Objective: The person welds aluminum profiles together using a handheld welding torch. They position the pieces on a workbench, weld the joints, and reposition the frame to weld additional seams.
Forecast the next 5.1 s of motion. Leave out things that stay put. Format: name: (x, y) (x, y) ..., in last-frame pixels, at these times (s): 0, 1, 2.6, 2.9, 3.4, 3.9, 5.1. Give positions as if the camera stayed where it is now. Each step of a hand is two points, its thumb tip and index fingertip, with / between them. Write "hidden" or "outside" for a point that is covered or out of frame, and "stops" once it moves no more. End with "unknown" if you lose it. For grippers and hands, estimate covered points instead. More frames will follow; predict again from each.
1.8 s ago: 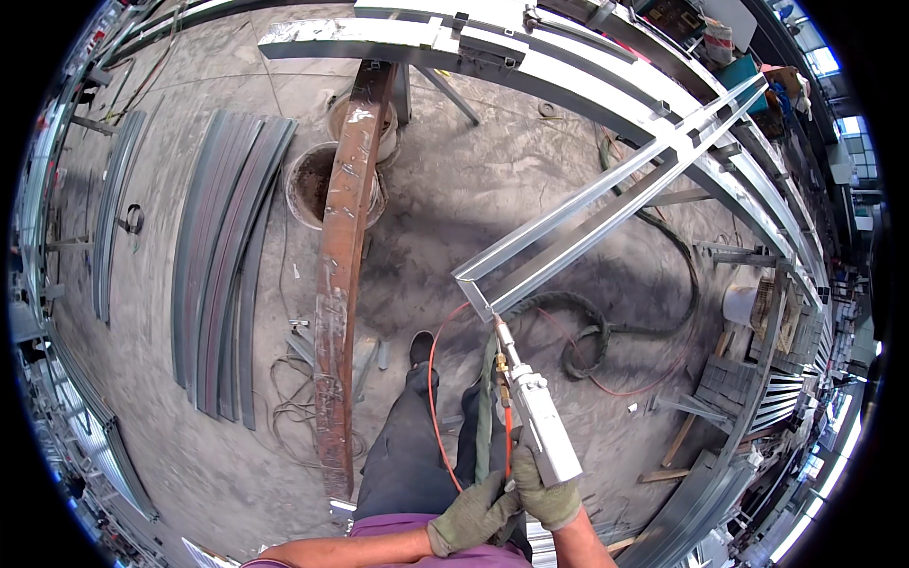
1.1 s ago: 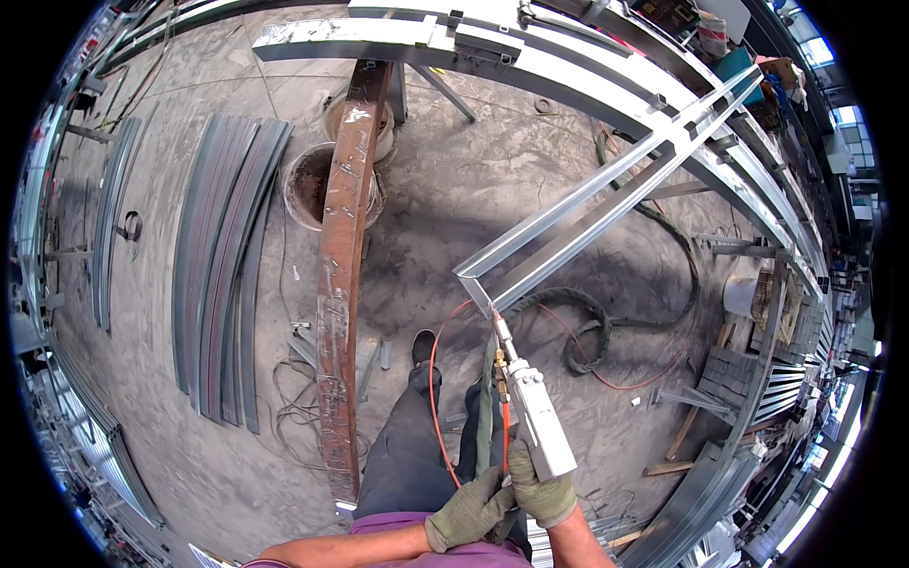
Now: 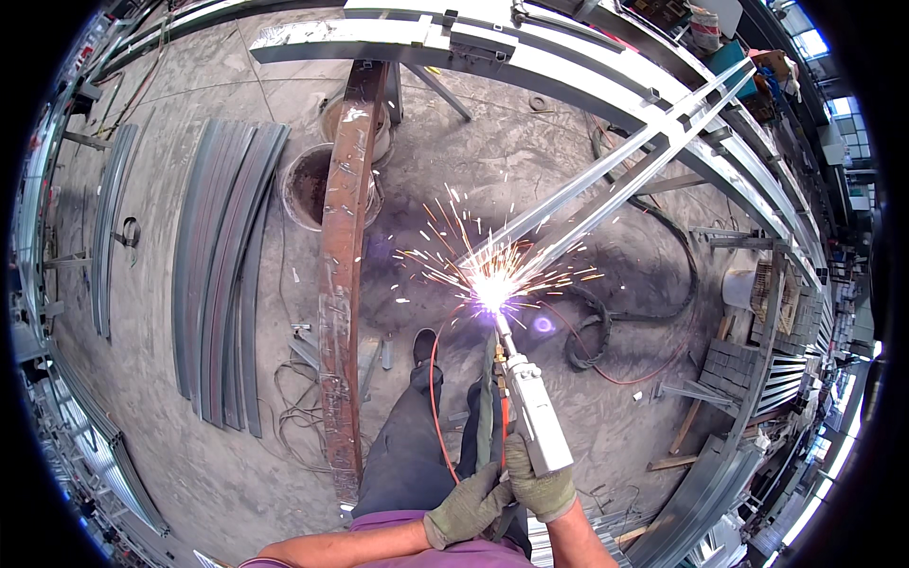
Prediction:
handheld welding torch: (531, 402) (528, 408) (603, 409) (614, 406) (598, 396) (608, 396) (525, 390)
long silver metal channel profile: (612, 183) (612, 183) (654, 150) (632, 170) (634, 179) (623, 189) (623, 189)
left hand: (516, 483)/(509, 481) (511, 487)/(510, 472) (527, 266)/(505, 210) (535, 268)/(526, 233) (542, 264)/(505, 214) (492, 253)/(467, 237) (583, 472)/(576, 445)
right hand: (503, 442)/(510, 436) (498, 448)/(505, 440) (567, 442)/(578, 426) (577, 441)/(586, 423) (573, 435)/(578, 419) (586, 431)/(587, 418) (517, 453)/(528, 419)

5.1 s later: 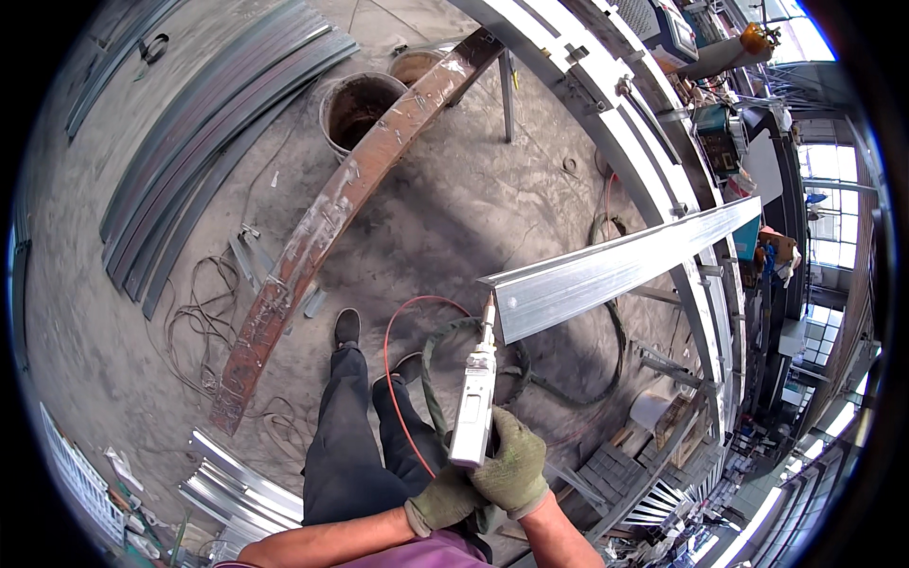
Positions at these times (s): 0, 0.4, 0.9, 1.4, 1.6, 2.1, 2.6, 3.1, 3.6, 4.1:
left hand: (496, 494)/(497, 465) (497, 493)/(498, 465) (498, 495)/(500, 476) (495, 495)/(495, 481) (494, 494)/(495, 481) (494, 495)/(497, 485) (493, 496)/(495, 487) stops

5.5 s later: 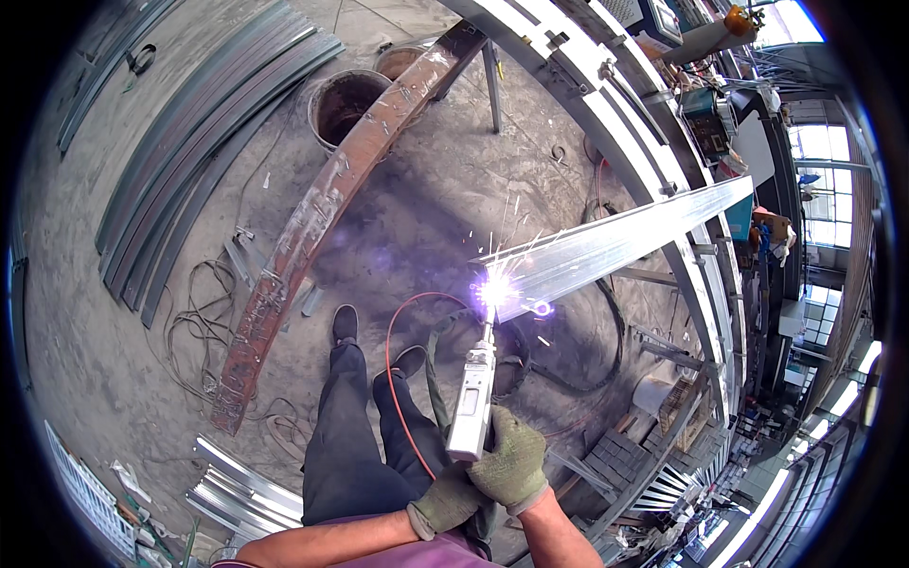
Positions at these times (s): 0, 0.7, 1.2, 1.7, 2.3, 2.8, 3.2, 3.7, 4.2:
handheld welding torch: (476, 385) (476, 389) (477, 392) (476, 395) (476, 399) (475, 403) (475, 406) (476, 408) (487, 409)
left hand: (492, 496)/(493, 481) (492, 499)/(491, 485) (491, 501)/(493, 485) (490, 501)/(492, 488) (487, 503)/(490, 492) stops
right hand: (459, 449)/(481, 414) (457, 453)/(481, 419) (457, 454)/(482, 421) (454, 456)/(481, 426) (452, 460)/(481, 428) (450, 464)/(481, 432) (450, 466)/(481, 435) (450, 468)/(482, 437) (470, 458)/(487, 439)

